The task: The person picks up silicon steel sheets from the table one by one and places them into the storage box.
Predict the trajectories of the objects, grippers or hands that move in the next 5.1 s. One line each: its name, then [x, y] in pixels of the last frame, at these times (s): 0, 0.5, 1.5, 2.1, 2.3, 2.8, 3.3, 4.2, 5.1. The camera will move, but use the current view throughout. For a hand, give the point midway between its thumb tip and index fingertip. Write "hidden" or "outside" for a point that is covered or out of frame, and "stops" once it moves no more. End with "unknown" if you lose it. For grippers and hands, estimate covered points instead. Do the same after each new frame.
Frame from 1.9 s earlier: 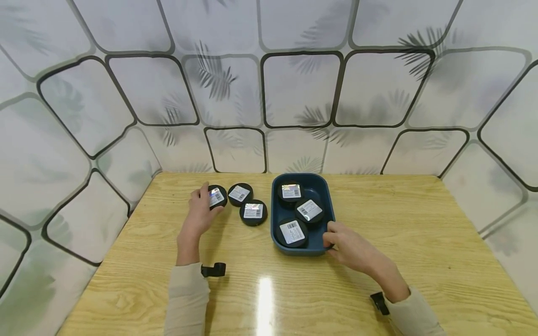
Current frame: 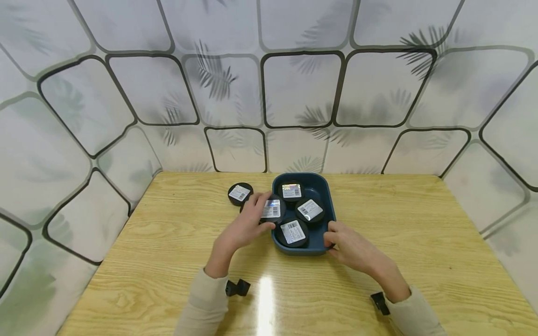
black round disc with white label: [272, 209] [283, 218] [292, 227] stops
left hand: [273, 207] [284, 216] [295, 225] stops

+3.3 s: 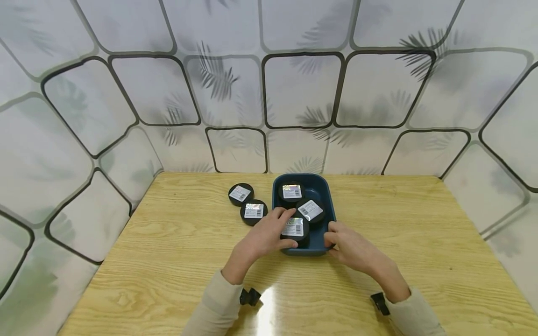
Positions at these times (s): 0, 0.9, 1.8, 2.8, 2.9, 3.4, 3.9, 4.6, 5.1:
left hand: [296, 226] [296, 227] [296, 227] [296, 226] [296, 227] [295, 225] [270, 216] [255, 208] [254, 208]

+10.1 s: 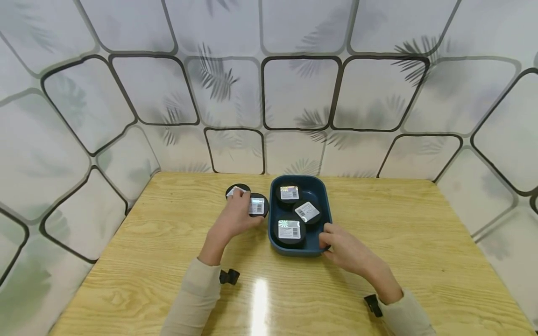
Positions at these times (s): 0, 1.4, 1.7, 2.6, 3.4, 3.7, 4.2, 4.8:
black round disc with white label: [256, 205] [283, 192] [288, 189] stops
left hand: [257, 205] [285, 192] [289, 189] [292, 190] [292, 190] [291, 190] [284, 190] [264, 191]

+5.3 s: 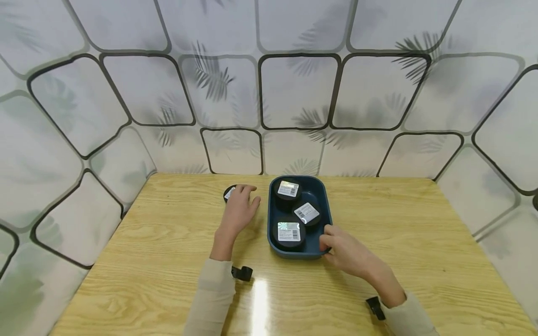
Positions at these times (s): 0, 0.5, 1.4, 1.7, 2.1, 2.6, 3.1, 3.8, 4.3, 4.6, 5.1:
black round disc with white label: [231, 194] [231, 194] [239, 195] [240, 195] [239, 197] [233, 207] [233, 214] [240, 223] [250, 224] [250, 221] [246, 209]
left hand: [257, 192] [248, 184] [240, 186] [242, 191] [240, 194] [235, 205] [234, 215] [240, 227] [250, 229] [250, 225] [245, 211]

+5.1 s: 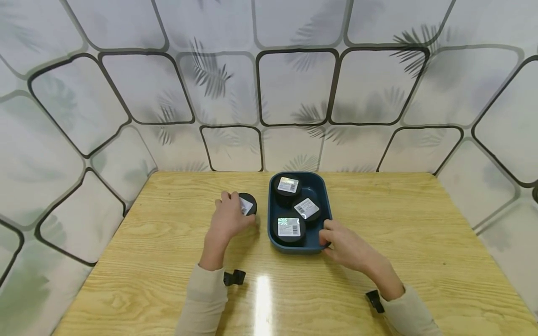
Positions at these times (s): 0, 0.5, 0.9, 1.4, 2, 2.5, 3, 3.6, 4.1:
black round disc with white label: [245, 205] [256, 199] [273, 202] [298, 199] [309, 200] [310, 201] stops
left hand: [246, 208] [257, 198] [274, 200] [299, 197] [309, 198] [311, 200] stops

